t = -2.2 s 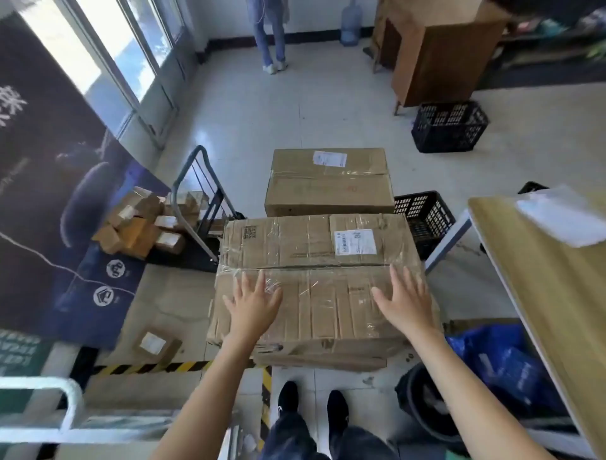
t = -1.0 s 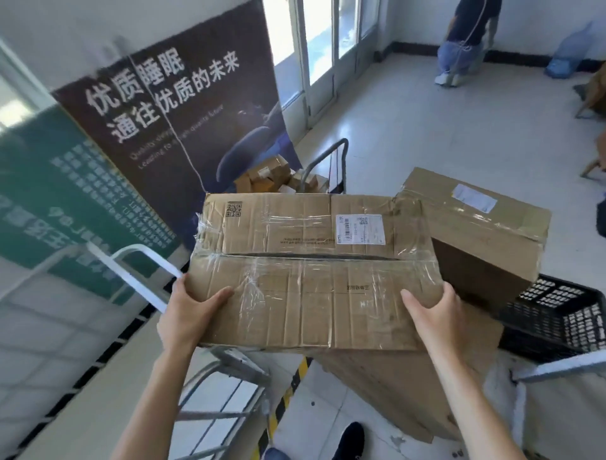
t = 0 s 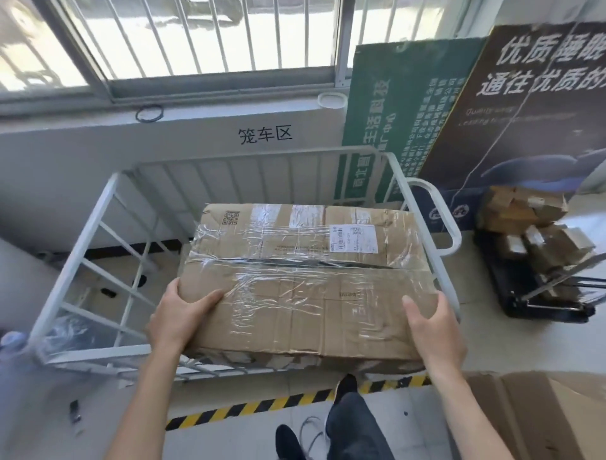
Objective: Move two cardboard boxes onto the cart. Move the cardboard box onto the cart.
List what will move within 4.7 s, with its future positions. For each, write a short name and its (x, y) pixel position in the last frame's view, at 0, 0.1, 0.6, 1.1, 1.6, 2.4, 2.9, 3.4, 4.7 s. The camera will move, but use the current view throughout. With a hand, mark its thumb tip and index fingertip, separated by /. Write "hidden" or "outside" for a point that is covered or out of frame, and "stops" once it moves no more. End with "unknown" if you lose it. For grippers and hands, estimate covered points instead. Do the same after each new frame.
worn, heavily taped cardboard box: (308, 282) (306, 277) (314, 239) (321, 273) (319, 290) (324, 242) (329, 239) stops
left hand: (221, 287)/(184, 278) (219, 279)/(182, 272) (257, 242)/(228, 237) (277, 271)/(259, 270) (288, 298)/(274, 282) (305, 253)/(295, 240) (312, 251)/(306, 238) (330, 237)/(329, 218) outside
right hand: (408, 296)/(434, 289) (405, 281)/(427, 277) (385, 224)/(401, 224) (369, 263)/(380, 257) (346, 298)/(358, 283) (344, 253)/(355, 239) (343, 254)/(348, 241) (346, 236)/(355, 219) outside

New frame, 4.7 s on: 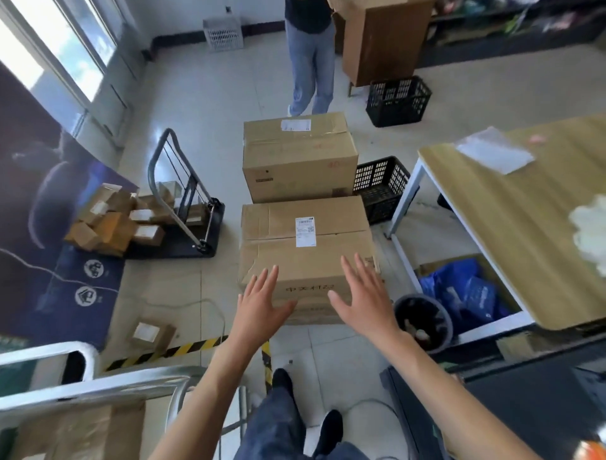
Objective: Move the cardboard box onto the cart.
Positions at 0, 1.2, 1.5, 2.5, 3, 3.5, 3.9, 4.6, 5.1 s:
cardboard box with clear-taped seam and central label: (306, 245) (310, 277) (304, 270) outside outside outside outside (193, 456) outside
left hand: (295, 297)/(272, 261) (261, 258)/(248, 261) (250, 259)/(238, 265) outside outside outside outside outside outside
right hand: (331, 289)/(345, 253) (357, 259)/(375, 253) (355, 240)/(369, 237) (101, 438)/(97, 402) outside outside/(114, 442) (166, 432)/(160, 409) (185, 431)/(176, 404) outside/(147, 455)

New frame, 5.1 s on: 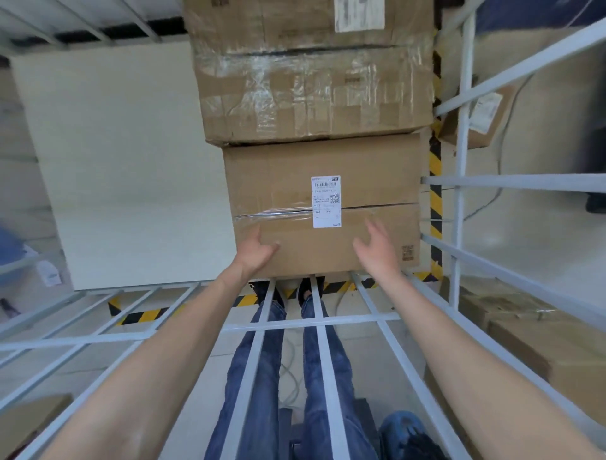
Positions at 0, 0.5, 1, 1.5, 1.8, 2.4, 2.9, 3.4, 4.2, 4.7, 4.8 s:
large cardboard box with red-stamped label: (559, 360) (559, 360) (559, 360) (559, 360) (559, 360) (559, 360) (523, 388) (597, 441) outside hidden hidden
left hand: (278, 241)/(260, 225) (275, 277)/(248, 206) outside outside outside outside (602, 398)/(570, 352) outside unknown
right hand: (357, 239)/(367, 216) (376, 278)/(408, 218) outside outside outside outside outside outside outside unknown

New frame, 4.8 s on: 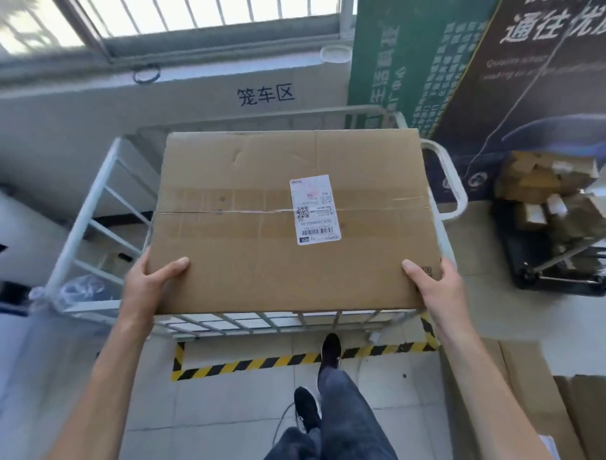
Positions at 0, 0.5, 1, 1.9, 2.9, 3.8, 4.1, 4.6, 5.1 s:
large cardboard box with red-stamped label: (295, 220) (217, 192) (216, 235) (233, 260) (237, 215) (249, 219) stops
left hand: (186, 259)/(173, 244) (130, 221)/(121, 216) (158, 250)/(152, 253) (212, 294)/(204, 276) (214, 246)/(216, 233) (243, 231)/(252, 212) (331, 285)/(348, 261) (469, 387)/(503, 367) (530, 377)/(552, 367)
right hand: (406, 260)/(416, 253) (299, 199)/(314, 196) (270, 236)/(279, 233) (255, 291)/(259, 274) (256, 243)/(262, 234) (260, 234)/(278, 216) (347, 290)/(380, 276) (486, 427)/(542, 446) (543, 419)/(587, 443)

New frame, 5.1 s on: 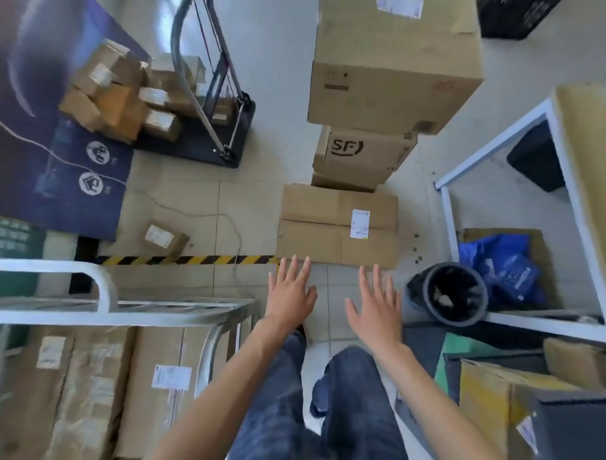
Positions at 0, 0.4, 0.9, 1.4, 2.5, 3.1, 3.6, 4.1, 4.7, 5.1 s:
cardboard box with crossed tape and yellow-marked label: (338, 226) (338, 226) (334, 231) (336, 235) (178, 258) outside outside outside outside outside
left hand: (312, 285)/(305, 255) (304, 254)/(294, 237) (291, 242)/(277, 238) (295, 249)/(284, 247) outside outside outside outside outside outside
right hand: (347, 295)/(365, 265) (358, 277)/(372, 255) (383, 258)/(404, 252) (390, 254)/(395, 253) (344, 268)/(342, 236) outside outside outside outside outside

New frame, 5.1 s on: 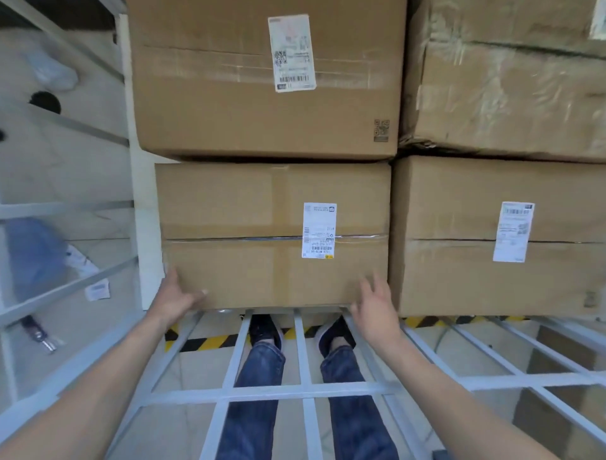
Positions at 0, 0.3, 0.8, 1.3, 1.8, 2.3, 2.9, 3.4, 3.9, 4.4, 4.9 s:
cardboard box with crossed tape and yellow-marked label: (275, 237) (275, 234) (281, 233) (316, 251) (316, 251) (316, 251) (316, 251) hidden hidden hidden hidden
flat creased cardboard box with corner QR code: (563, 389) (563, 389) (563, 389) (563, 389) (563, 389) (563, 389) (563, 389) (563, 389) (563, 389) (590, 391) outside
left hand: (209, 292)/(184, 269) (238, 292)/(212, 249) (237, 267)/(228, 232) outside/(605, 327) unknown
right hand: (357, 305)/(362, 277) (330, 297)/(334, 256) (351, 277)/(355, 243) outside unknown

